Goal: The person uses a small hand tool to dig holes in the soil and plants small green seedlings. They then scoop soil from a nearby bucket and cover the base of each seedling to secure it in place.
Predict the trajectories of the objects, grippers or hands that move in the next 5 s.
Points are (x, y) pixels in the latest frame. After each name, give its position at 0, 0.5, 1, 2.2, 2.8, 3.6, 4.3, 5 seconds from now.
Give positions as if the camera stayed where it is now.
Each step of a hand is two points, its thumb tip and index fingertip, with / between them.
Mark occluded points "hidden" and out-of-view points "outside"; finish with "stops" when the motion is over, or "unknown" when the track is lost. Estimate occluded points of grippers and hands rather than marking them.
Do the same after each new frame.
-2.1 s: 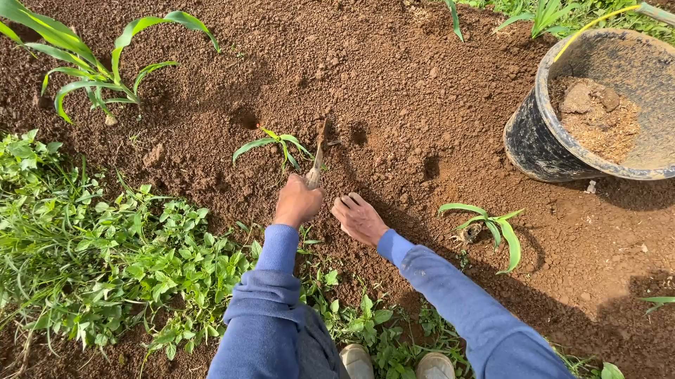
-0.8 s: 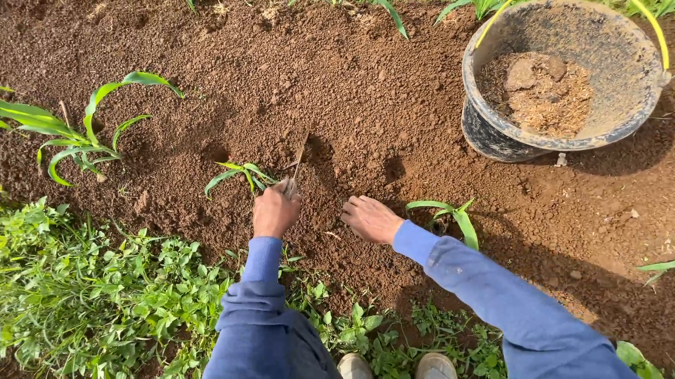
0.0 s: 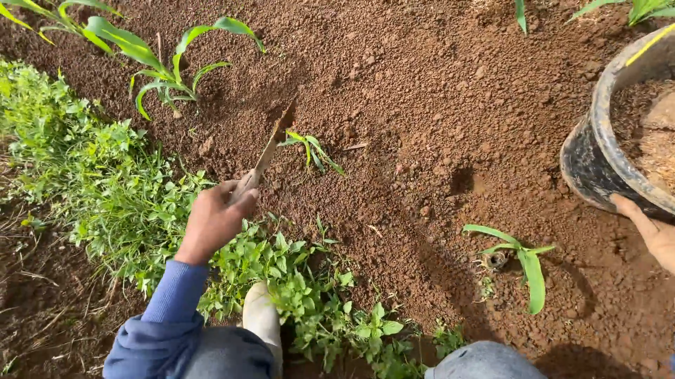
small knife with wooden handle: (262, 163) (221, 159) (236, 149) (221, 140) (254, 122) (265, 103) (275, 87) (281, 96)
black bucket with yellow handle: (631, 132) (642, 100) outside (310, 1) stops
left hand: (253, 192)/(254, 195) (213, 188)/(222, 188) (229, 175)/(236, 171) (214, 174)/(214, 167) (240, 130)/(236, 133) (304, 66)/(285, 93) (286, 38)/(274, 63) (287, 64)/(286, 93)
right hand: outside/(630, 200) outside/(640, 172) (400, 52)/(427, 58) (347, 129)/(346, 122) (353, 167)/(347, 160) (349, 166)/(350, 150) (366, 162)/(356, 135) (342, 138)/(350, 130)

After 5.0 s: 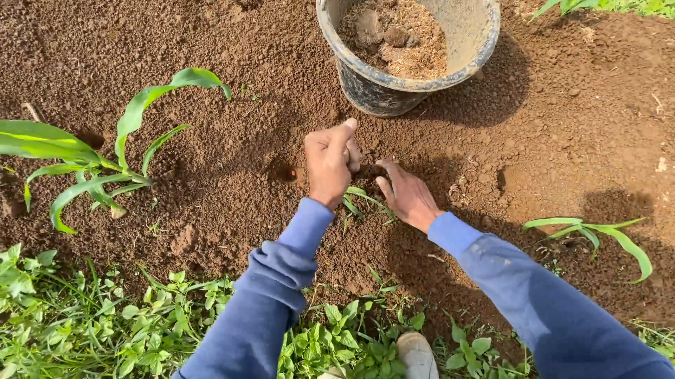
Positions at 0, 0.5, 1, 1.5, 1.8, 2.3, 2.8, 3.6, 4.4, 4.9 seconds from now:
small knife with wooden handle: (351, 160) (178, 186) (146, 199) (153, 193) (142, 199) (162, 189) (164, 194) (165, 191) (172, 189) (163, 189)
left hand: (350, 121)/(357, 155) (85, 137)/(111, 161) (44, 162)/(67, 188) (46, 185)/(65, 205) (45, 194)/(65, 212) (99, 156)/(128, 184) (91, 166)/(110, 194) (95, 162)/(108, 189) (109, 156)/(136, 186) (84, 160)/(97, 185)
right hand: (378, 178)/(376, 165) (395, 166)/(396, 161) (414, 40)/(419, 37) (415, 73)/(416, 53) (413, 77)/(432, 75) (421, 68)/(433, 49) (406, 84)/(408, 64) (358, 167)/(349, 154) (344, 127)/(323, 109) (361, 147)/(371, 157)

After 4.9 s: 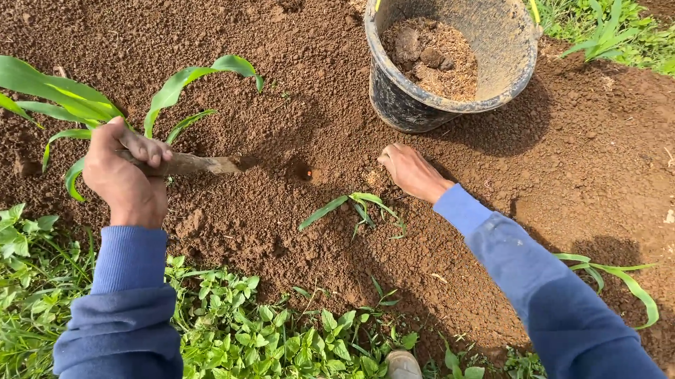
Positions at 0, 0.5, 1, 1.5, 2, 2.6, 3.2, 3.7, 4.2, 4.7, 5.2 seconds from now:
small knife with wooden handle: (190, 164) (178, 174) (180, 173) (178, 174) (178, 174) (175, 174) (177, 175) (175, 175) (173, 174) (221, 212) (242, 218)
left hand: (121, 123)/(129, 149) (97, 145)/(102, 166) (97, 147)/(102, 167) (100, 145)/(104, 164) (95, 148)/(101, 169) (90, 147)/(99, 170) (92, 146)/(102, 171) (90, 148)/(98, 172) (117, 141)/(124, 151) (224, 227)/(209, 239) (250, 244)/(246, 252)
right hand: (381, 156)/(390, 167) (373, 165)/(367, 159) (389, 185)/(382, 171) (378, 162)/(374, 162) (382, 162)/(379, 170) (411, 187)/(415, 180) (373, 169)/(378, 177) (370, 171)/(358, 159) (368, 186)/(362, 158) (360, 166)/(349, 163) (286, 181)/(276, 164)

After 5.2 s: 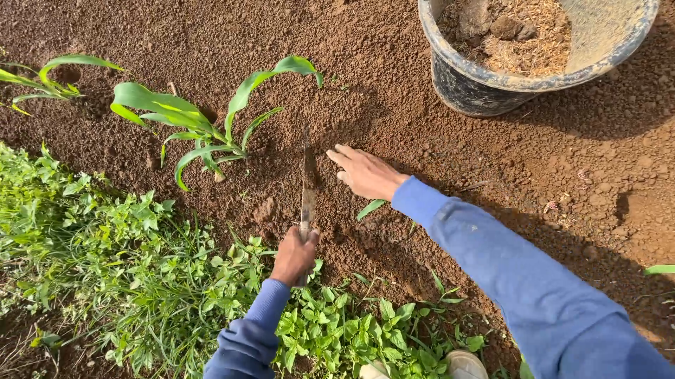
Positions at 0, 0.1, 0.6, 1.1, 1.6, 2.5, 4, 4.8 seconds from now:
small knife with wooden handle: (307, 208) (308, 212) (311, 212) (343, 223) (337, 216) (320, 216) (354, 200) (366, 176)
left hand: (313, 233)/(310, 240) (318, 235)/(314, 244) (321, 237)/(320, 244) (341, 264)/(333, 245) (340, 254)/(330, 236) (331, 250)/(322, 241) (345, 244)/(339, 217) (358, 202)/(360, 180)
right hand: (343, 174)/(335, 159) (338, 191)/(324, 172) (365, 159)/(356, 160) (380, 149)/(376, 144) (387, 165)/(382, 156) (377, 159)/(363, 154) (427, 140)/(422, 134) (408, 144)/(398, 137)

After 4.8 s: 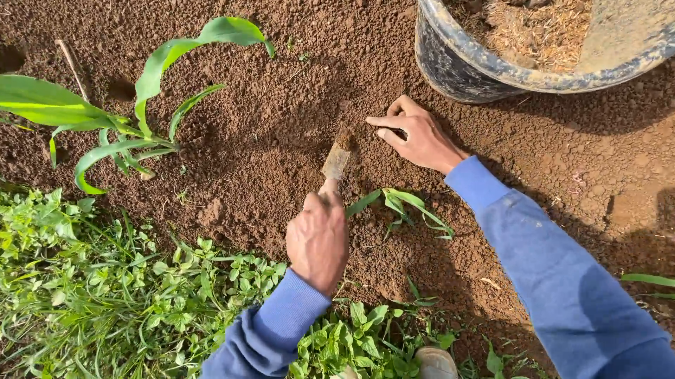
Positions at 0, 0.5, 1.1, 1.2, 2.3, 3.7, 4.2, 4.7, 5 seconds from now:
small knife with wooden handle: (333, 177) (333, 173) hidden hidden (317, 103) stops
left hand: (325, 210)/(326, 181) (345, 193)/(335, 175) (384, 59)/(360, 111) (378, 72)/(352, 123) (343, 106)/(335, 126) (339, 104)/(329, 118) (337, 105)/(332, 126) (331, 102)/(327, 123) (332, 101)/(329, 123)
right hand: (384, 132)/(372, 123) (377, 133)/(352, 128) (384, 123)/(390, 142) (386, 132)/(386, 135) outside (511, 53)/(508, 37) (531, 29)/(532, 12) (532, 54)/(546, 50) (537, 68)/(515, 54)

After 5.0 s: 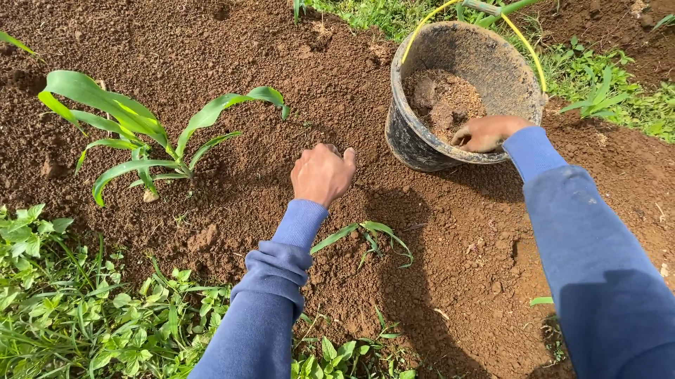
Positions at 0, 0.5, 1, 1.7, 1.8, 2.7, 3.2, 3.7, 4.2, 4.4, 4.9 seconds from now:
small knife with wooden handle: (331, 148) (332, 146) (330, 142) hidden hidden (349, 173) (340, 174) (313, 151) (296, 163) (303, 167) (309, 174)
left hand: (343, 149)/(334, 166) (343, 148)/(333, 167) (343, 141)/(333, 159) (351, 142)/(336, 153) (351, 142)/(334, 154) (353, 171)/(338, 191) (334, 177)/(324, 190) (320, 162)/(308, 164) (300, 185)/(292, 172) (305, 189)/(296, 174) (311, 200)/(301, 185)
right hand: (466, 149)/(452, 141) (466, 129)/(466, 124) (375, 172)/(372, 168) (344, 178)/(348, 180) (347, 177)/(352, 176) (343, 177)/(348, 165) (333, 177)/(338, 162) (344, 180)/(344, 160) (345, 165)/(337, 146) (325, 162)/(315, 142) (307, 152)/(310, 149)

